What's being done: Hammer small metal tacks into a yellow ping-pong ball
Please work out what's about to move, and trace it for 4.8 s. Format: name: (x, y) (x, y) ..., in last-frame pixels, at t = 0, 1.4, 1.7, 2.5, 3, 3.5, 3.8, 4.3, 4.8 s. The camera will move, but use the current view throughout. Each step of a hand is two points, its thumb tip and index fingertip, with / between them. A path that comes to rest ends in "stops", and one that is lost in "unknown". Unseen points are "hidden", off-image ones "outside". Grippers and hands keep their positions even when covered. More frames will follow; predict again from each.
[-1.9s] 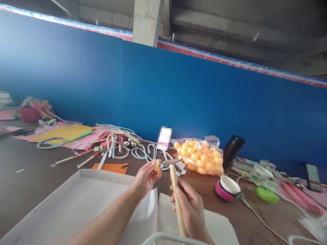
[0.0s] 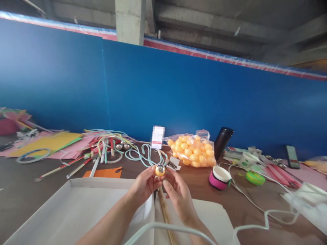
yellow ball studded with metal tacks: (160, 171) (165, 175) (164, 175) (163, 176) (164, 177) (168, 180) (173, 177) (174, 176) (175, 174)
left hand: (156, 168)/(160, 167) (162, 173)/(165, 168) (161, 172)/(166, 169) (159, 172)/(163, 174) (162, 170)/(165, 177) (166, 164)/(167, 166) (174, 165)/(175, 165) (178, 163)/(176, 159) (174, 165)/(174, 165)
right hand: (168, 180)/(167, 168) (168, 179)/(167, 173) (168, 178)/(166, 173) (166, 179)/(164, 168) (166, 178)/(163, 174) (168, 176)/(167, 177) (175, 174)/(172, 175) (176, 173)/(173, 174) (176, 173)/(175, 173)

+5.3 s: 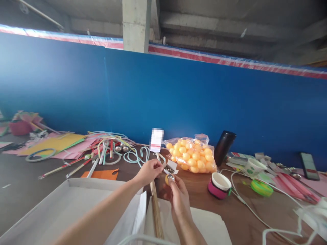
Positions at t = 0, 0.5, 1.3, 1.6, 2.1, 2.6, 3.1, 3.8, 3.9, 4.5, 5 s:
yellow ball studded with metal tacks: (170, 179) (164, 178) (161, 179) stops
left hand: (163, 167)/(162, 169) (158, 175)/(153, 177) (157, 175)/(158, 174) (158, 178)/(159, 178) (158, 176)/(158, 178) (157, 178)/(158, 181) (157, 178)/(155, 181) stops
right hand: (170, 177)/(170, 175) (165, 179)/(165, 173) (164, 181)/(164, 172) (165, 182)/(165, 171) stops

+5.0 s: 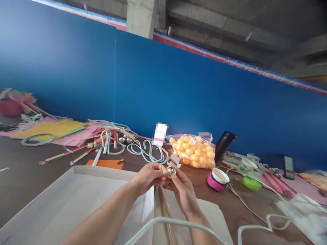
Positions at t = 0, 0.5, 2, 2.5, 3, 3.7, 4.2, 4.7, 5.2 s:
small hammer with wooden handle: (164, 204) (164, 204) (164, 204) (164, 204) (164, 204) (161, 188) (171, 173) (168, 172) (169, 172)
yellow ball studded with metal tacks: (171, 171) (170, 172) (170, 174) (169, 172) (168, 173) (154, 158) (150, 154) (154, 157) (154, 157)
left hand: (167, 171)/(164, 174) (167, 171)/(165, 174) (169, 172)/(165, 175) (168, 170)/(163, 172) (165, 166)/(168, 171) (151, 156)/(153, 157) (147, 154)/(148, 153) (151, 156)/(152, 156) (151, 156)/(152, 156)
right hand: (174, 174)/(173, 162) (174, 174)/(172, 163) (173, 176)/(171, 165) (173, 174)/(170, 163) (172, 175)/(169, 166) (162, 193)/(160, 188) (173, 176)/(167, 173) (170, 180)/(164, 176) (171, 180)/(164, 176)

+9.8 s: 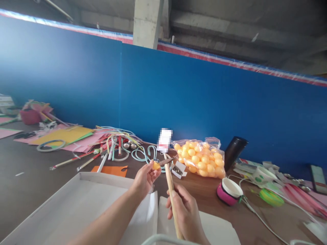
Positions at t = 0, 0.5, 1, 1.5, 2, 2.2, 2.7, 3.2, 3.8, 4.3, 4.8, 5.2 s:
left hand: (152, 162)/(154, 164) (152, 161)/(155, 162) (154, 162)/(155, 165) (154, 162)/(155, 166) (154, 162)/(155, 165) (154, 161)/(156, 164) (154, 162)/(155, 165) (155, 162)/(155, 164) (152, 161)/(154, 163) (152, 161)/(157, 161) (155, 163)/(159, 160) (157, 163)/(159, 158)

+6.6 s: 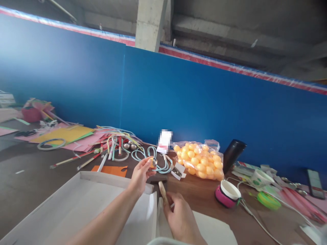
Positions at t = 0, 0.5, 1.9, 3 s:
small hammer with wooden handle: (165, 199) (168, 213) stops
yellow ball studded with metal tacks: (153, 163) (169, 179) (171, 184) hidden
left hand: (152, 160)/(153, 157) (166, 173)/(170, 174) (170, 177)/(171, 180) (169, 173)/(169, 176)
right hand: (167, 200)/(164, 197) (175, 187)/(175, 173) (174, 184)/(167, 180) unknown

